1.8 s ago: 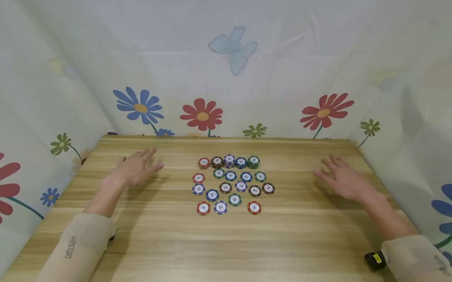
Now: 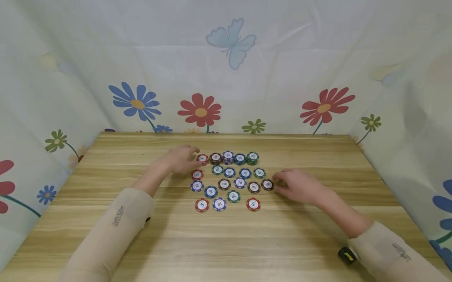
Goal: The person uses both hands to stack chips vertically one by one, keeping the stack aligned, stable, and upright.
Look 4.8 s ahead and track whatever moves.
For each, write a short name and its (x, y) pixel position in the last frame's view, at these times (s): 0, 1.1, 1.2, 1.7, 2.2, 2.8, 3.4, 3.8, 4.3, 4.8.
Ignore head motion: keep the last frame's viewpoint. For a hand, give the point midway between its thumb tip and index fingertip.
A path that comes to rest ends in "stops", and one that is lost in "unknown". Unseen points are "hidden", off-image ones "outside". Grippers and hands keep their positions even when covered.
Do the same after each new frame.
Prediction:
brown poker chip: (268, 185) (268, 185) (267, 184) (267, 183) (267, 183) (267, 183) (262, 172) (257, 166) (246, 162) (238, 159)
left hand: (205, 157) (219, 159) stops
right hand: (276, 184) (271, 185) (271, 185) (270, 185) (270, 184) (271, 184) (266, 173) (260, 167) (250, 163) (240, 159)

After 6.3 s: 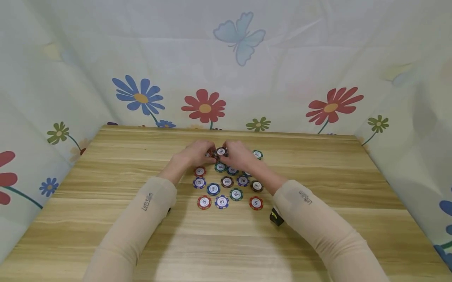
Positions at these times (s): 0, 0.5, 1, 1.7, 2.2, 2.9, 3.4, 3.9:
right hand: (226, 152) (224, 153) (225, 156) (228, 153) (240, 161) (260, 182) (264, 183) (267, 185)

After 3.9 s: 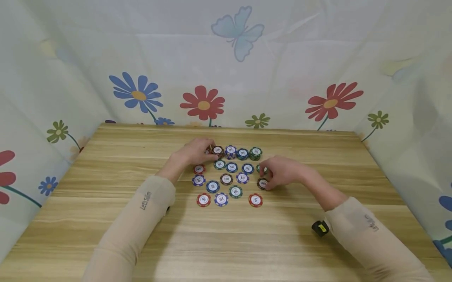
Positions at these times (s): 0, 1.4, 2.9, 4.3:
brown poker chip: (263, 183) (263, 183) (250, 157) (230, 152)
right hand: (266, 182) (266, 184) (253, 159) (234, 153)

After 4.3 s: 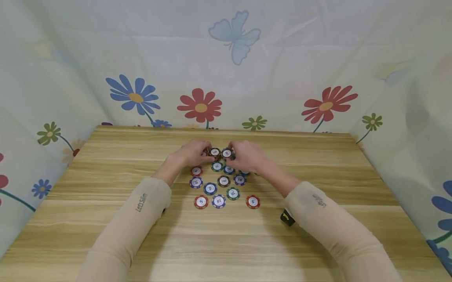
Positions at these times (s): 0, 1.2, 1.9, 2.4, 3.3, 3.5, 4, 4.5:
brown poker chip: (227, 154) (216, 153) stops
left hand: (217, 155) (217, 156) (217, 155) (217, 154) (206, 156) stops
right hand: (231, 155) (221, 154) (222, 154) (221, 153) (234, 167) (238, 174) (255, 193) (261, 194)

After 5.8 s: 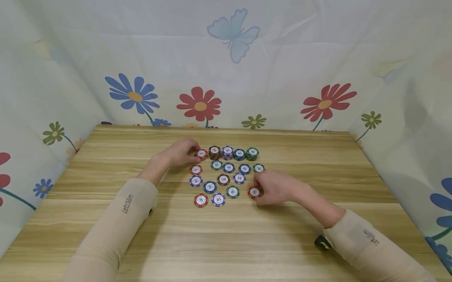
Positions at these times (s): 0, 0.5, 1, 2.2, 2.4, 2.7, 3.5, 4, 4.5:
red poker chip: (254, 192) (248, 181) (239, 171) (213, 154) (209, 153) (205, 152) stops
right hand: (260, 193) (254, 182) (244, 173) (220, 158) (217, 158) (212, 157) stops

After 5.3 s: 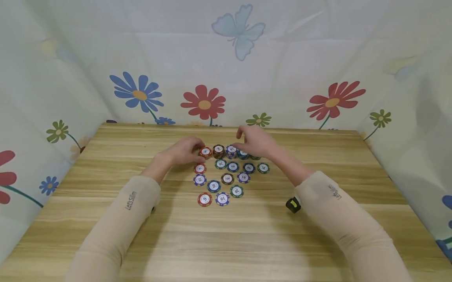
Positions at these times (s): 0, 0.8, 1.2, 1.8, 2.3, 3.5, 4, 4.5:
green poker chip: (263, 168) (263, 168) (263, 168) (263, 167) (263, 167) (260, 151) stops
left hand: (209, 153) (217, 149) (228, 148) (246, 149) (253, 152) (257, 151) stops
right hand: (239, 143) (271, 162) (269, 167) (267, 168) (267, 168) (264, 153) stops

